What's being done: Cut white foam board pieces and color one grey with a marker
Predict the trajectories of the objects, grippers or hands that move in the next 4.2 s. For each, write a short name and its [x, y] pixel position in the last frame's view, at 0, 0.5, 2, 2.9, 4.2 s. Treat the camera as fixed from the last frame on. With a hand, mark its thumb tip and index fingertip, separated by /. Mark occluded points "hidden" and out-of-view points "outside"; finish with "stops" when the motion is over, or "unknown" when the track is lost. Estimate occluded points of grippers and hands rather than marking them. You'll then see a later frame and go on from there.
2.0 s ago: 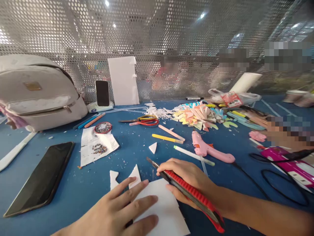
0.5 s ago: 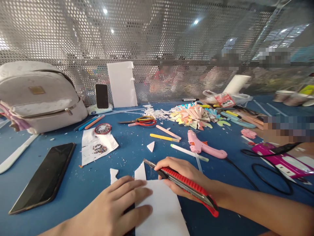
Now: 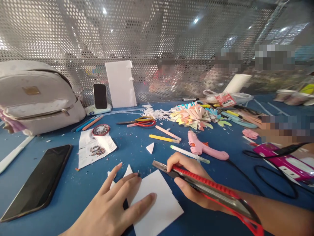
red utility knife: [209, 190] [190, 191] [197, 220] outside [188, 208]
white foam board sheet: [156, 203] [154, 196] [154, 200] [152, 205] [151, 205]
left hand: outside/[152, 193] [141, 204]/[150, 190] outside/[151, 191] outside/[151, 191] outside/[151, 191]
right hand: [173, 177]/[169, 173] [168, 181]/[164, 178] [198, 218]/outside [192, 232]/[182, 231] [165, 193]/[162, 197]

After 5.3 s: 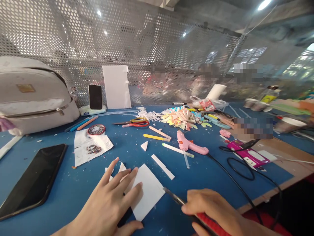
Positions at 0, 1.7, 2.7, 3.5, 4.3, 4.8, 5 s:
red utility knife: [201, 218] [200, 231] [179, 203] hidden [237, 194] [192, 201] [162, 212]
white foam board sheet: [147, 190] [145, 192] [139, 194] [142, 199] [152, 207] [152, 207] [142, 202]
bunch of white foam strips: hidden hidden hidden [157, 188] [166, 194] [130, 168] [103, 183]
left hand: [141, 218]/[143, 185] [141, 216]/[142, 186] [141, 218]/[142, 186] [142, 224]/[142, 187] [160, 181]/[157, 185] [121, 167]/[133, 165] [88, 179]/[110, 170]
right hand: [195, 208]/[183, 205] [196, 232]/[184, 226] [159, 193]/[153, 190] unknown

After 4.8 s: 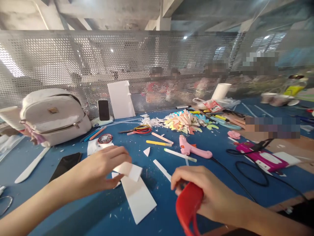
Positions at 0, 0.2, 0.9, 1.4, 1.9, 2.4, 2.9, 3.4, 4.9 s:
red utility knife: [189, 203] [163, 214] [149, 116] [141, 112] [126, 150] [134, 144] stops
white foam board sheet: [139, 198] [136, 198] [147, 112] [152, 113] [155, 114] stops
white foam strip: [162, 170] [162, 170] [162, 170] [162, 170] [162, 170] [162, 170] [157, 184] [144, 196] [143, 187]
bunch of white foam strips: [129, 170] [106, 183] [107, 215] [108, 185] [117, 166] [130, 180] [135, 177] [137, 179] [140, 178]
left hand: [121, 170]/[131, 168] [95, 179]/[112, 172] [92, 208]/[106, 206] [99, 188]/[110, 178] [111, 169]/[118, 161] [123, 182]/[130, 175] [129, 180]/[133, 173] [132, 184]/[135, 174] [132, 188]/[129, 176]
right hand: [182, 199]/[173, 191] [161, 220]/[142, 184] [147, 119]/[148, 113] [141, 116]/[142, 112] [122, 144]/[122, 146] [137, 171]/[142, 168] [163, 187]/[155, 176] [151, 202]/[150, 184] [150, 191]/[145, 172]

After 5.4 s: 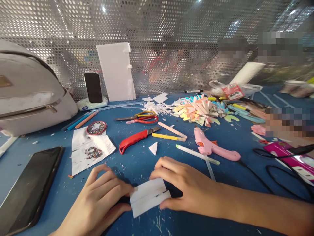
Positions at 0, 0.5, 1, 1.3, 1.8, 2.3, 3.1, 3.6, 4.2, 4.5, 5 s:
red utility knife: [136, 138] [136, 138] [136, 138] [136, 138] [136, 138] [136, 138] [136, 138] [136, 138] [132, 141] [175, 140] outside
white foam strip: [151, 204] [153, 204] [153, 204] [155, 209] [153, 206] [153, 204] [159, 212] [162, 208] [162, 212] stops
bunch of white foam strips: [148, 191] [148, 191] [148, 191] [152, 195] [150, 192] [150, 192] [150, 203] [153, 200] [154, 201] [154, 202] [153, 204]
left hand: [132, 202]/[134, 193] [132, 206]/[135, 194] [137, 187]/[136, 159] [143, 194]/[138, 159] [146, 232]/[142, 188] [146, 219]/[140, 190] unknown
right hand: [161, 210]/[151, 182] [160, 215]/[149, 169] [167, 166]/[154, 151] [164, 168]/[152, 154] [157, 225]/[148, 179] [159, 212]/[152, 183] [159, 223]/[149, 191] [158, 218]/[147, 196] [141, 139]/[137, 139] [158, 152]/[153, 150] outside/[179, 231]

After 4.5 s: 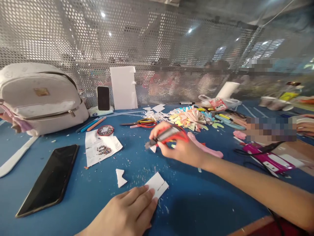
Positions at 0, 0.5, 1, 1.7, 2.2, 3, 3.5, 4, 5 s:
red utility knife: [169, 134] [196, 199] [194, 223] outside [210, 227] [227, 201] [163, 154] [173, 158] [173, 158]
white foam strip: [161, 190] [161, 190] [162, 190] [162, 191] [163, 193] [160, 194] [154, 198] [154, 198] [153, 202]
bunch of white foam strips: [155, 184] [154, 184] [155, 183] [155, 184] [155, 184] [150, 189] [151, 190] [151, 190] [150, 192]
small white foam offcuts: hidden hidden hidden hidden [164, 182] [164, 182] [164, 182] [167, 185] [176, 185]
left hand: [153, 219]/[158, 198] [154, 214]/[161, 195] [152, 214]/[161, 195] [150, 217]/[161, 196] [149, 219]/[161, 197] [142, 205]/[162, 195] [135, 201]/[156, 178] [136, 202]/[155, 177] [134, 205]/[156, 183]
right hand: [158, 143]/[154, 141] [184, 200]/[173, 193] [194, 219]/[173, 207] [199, 229]/[176, 215] unknown

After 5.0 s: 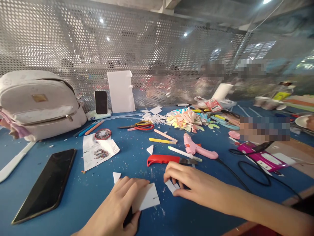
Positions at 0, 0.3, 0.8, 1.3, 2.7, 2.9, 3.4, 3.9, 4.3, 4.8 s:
white foam strip: [149, 203] [149, 204] [149, 206] [144, 194] [149, 204] stops
bunch of white foam strips: [146, 194] [146, 194] [147, 195] [140, 183] [138, 180] [139, 181] [139, 186] [134, 178] [132, 176] [132, 176]
small white foam offcuts: [172, 186] [170, 176] [153, 112] hidden hidden hidden hidden hidden hidden hidden
left hand: [130, 208]/[151, 184] [130, 209]/[151, 184] [128, 209]/[149, 183] [127, 195]/[134, 165] [122, 181]/[124, 156] [126, 185]/[130, 157] [130, 190]/[135, 192] [126, 175]/[125, 183] [128, 178]/[128, 185] [127, 177]/[126, 182]
right hand: [178, 191]/[168, 187] [174, 179]/[167, 176] [154, 104]/[152, 110] [144, 164]/[142, 159] [140, 177]/[144, 176] [139, 179]/[147, 177] [137, 189]/[140, 180] [141, 172]/[140, 171] [138, 177]/[135, 165] [135, 193]/[135, 180]

